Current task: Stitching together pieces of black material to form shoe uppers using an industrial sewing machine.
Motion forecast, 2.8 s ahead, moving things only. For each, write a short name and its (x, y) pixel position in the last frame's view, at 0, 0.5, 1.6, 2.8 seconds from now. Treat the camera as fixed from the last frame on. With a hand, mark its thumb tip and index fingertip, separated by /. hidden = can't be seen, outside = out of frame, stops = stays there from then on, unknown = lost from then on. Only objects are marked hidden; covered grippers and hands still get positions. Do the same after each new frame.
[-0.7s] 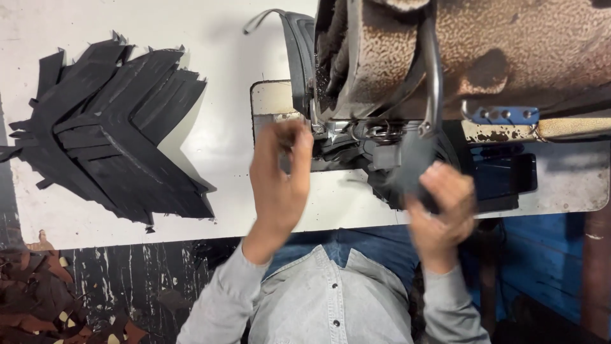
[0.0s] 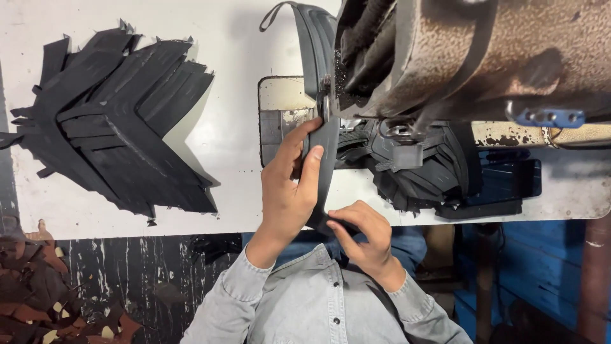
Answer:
black V-shaped material piece: (323, 172) (324, 152) (322, 143) (329, 66)
black shoe upper piece with loop: (313, 48) (313, 17) hidden outside
left hand: (318, 149)/(315, 123) (316, 164)/(306, 129) (315, 169)/(304, 133) (318, 58)/(300, 14)
right hand: (328, 222)/(334, 212) (351, 187)/(349, 176) (347, 150)/(355, 126) (351, 179)/(352, 158)

